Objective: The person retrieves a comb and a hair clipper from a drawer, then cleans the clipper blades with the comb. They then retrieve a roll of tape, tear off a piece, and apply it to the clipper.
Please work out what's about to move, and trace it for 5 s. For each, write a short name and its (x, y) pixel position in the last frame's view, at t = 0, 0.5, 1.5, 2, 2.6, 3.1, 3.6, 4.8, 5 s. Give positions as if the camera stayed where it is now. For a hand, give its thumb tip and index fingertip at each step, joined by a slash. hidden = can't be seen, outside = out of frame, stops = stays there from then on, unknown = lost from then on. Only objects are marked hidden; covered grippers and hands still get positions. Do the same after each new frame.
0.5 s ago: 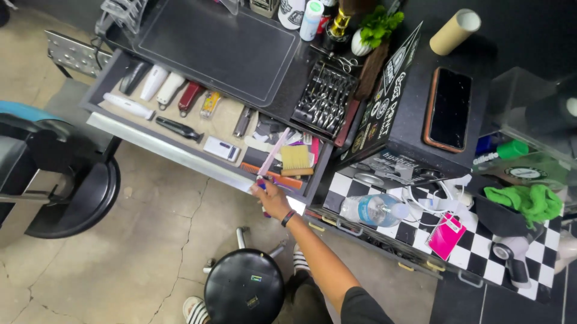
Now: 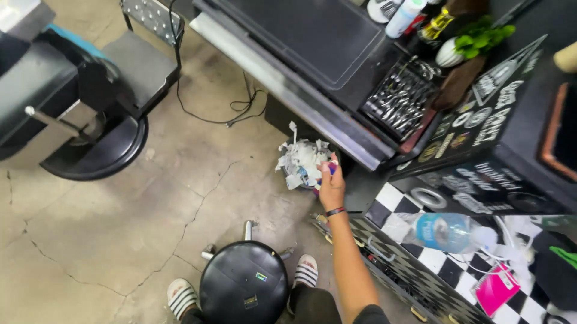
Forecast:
white hair clipper: hidden outside outside (207, 268) (208, 271) (215, 273) (216, 269) (217, 276) (217, 277)
striped cleaning brush: (332, 167) (317, 201) (279, 285) (217, 255) (246, 249) (228, 264) (257, 242) (254, 246) (246, 275)
right hand: (326, 163)/(332, 155) (321, 167)/(329, 144) (284, 302)/(278, 291) (227, 256)/(228, 255) (256, 247)/(253, 247) (238, 260)/(237, 260) (266, 242)/(267, 240) (265, 247)/(265, 246) (253, 269)/(254, 268)

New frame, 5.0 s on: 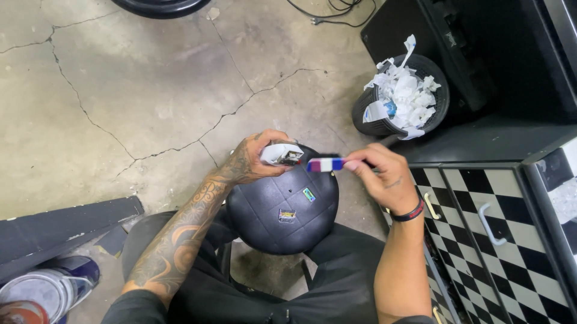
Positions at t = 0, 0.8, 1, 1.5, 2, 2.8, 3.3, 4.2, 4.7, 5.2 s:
white hair clipper: (278, 155) (269, 149) (268, 149) (260, 132) (260, 131) (258, 194) (259, 196) (261, 196) (255, 206) (255, 206)
striped cleaning brush: (328, 165) (305, 152) (350, 134) (339, 132) (324, 147) (284, 214) (280, 211) (302, 194) (317, 186) (318, 184)
left hand: (290, 170)/(290, 141) (287, 158)/(287, 135) (286, 155)/(285, 136) (282, 132)/(270, 120) (273, 124)/(270, 111) (270, 187)/(258, 176) (270, 187)/(247, 170) (278, 201)/(257, 181) (285, 206)/(283, 193) (290, 213)/(283, 200)
right hand: (344, 160)/(344, 160) (325, 154)/(322, 153) (365, 140)/(365, 141) (352, 140)/(353, 139) (328, 158)/(336, 149) (294, 217)/(290, 198) (282, 218)/(294, 199) (305, 206)/(311, 196) (316, 198)/(323, 194) (317, 195)/(323, 192)

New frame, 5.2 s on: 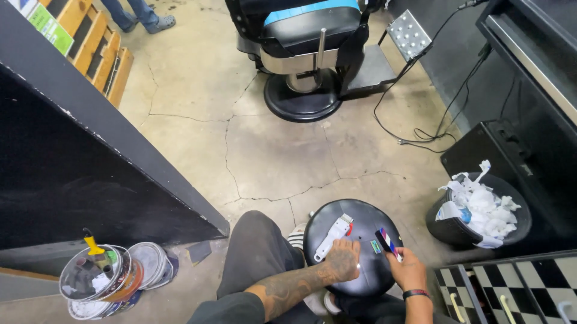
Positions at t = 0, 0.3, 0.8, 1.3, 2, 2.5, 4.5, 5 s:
striped cleaning brush: (389, 244) (385, 247) (369, 249) (389, 229) (376, 183) (325, 176) hidden hidden
large clipper blade with yellow stripe: hidden hidden (359, 269) (368, 240) (327, 176) (327, 167) hidden hidden
left hand: (356, 267)/(354, 251) (357, 265)/(353, 254) (359, 273)/(361, 245) (371, 252)/(369, 221) (333, 186)/(334, 177) (324, 177)/(328, 162) unknown
right hand: (386, 251)/(391, 255) (382, 254)/(387, 259) (367, 257)/(365, 267) (376, 236)/(382, 246) (365, 186)/(349, 194) (339, 191)/(334, 178) unknown

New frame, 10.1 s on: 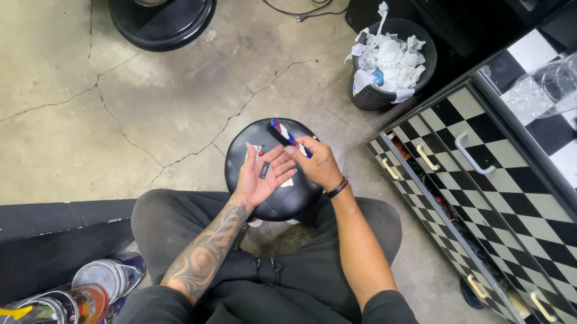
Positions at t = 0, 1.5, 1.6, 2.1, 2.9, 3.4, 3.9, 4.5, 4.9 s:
striped cleaning brush: (288, 138) (323, 136) (325, 134) (283, 134) (341, 109) (340, 118) (337, 119) (338, 131) (343, 127)
small clipper blade with green patch: (264, 170) hidden (298, 156) (292, 160) (294, 163) (294, 164) (298, 144) (285, 119) (285, 122)
left hand: (248, 145)/(283, 147) (306, 160)/(298, 161) (303, 160)/(298, 155) (238, 111)/(281, 99) (301, 154)/(301, 139) (296, 169)/(287, 157) (299, 149)/(296, 145) (280, 117)/(277, 118) (282, 119)/(281, 119)
right hand: (287, 149)/(289, 145) (322, 142)/(327, 137) (323, 141)/(329, 136) (301, 143)/(299, 132) (343, 121)/(349, 108) (342, 128)/(347, 116) (337, 128)/(341, 118) (338, 141)/(340, 136) (344, 136)/(346, 130)

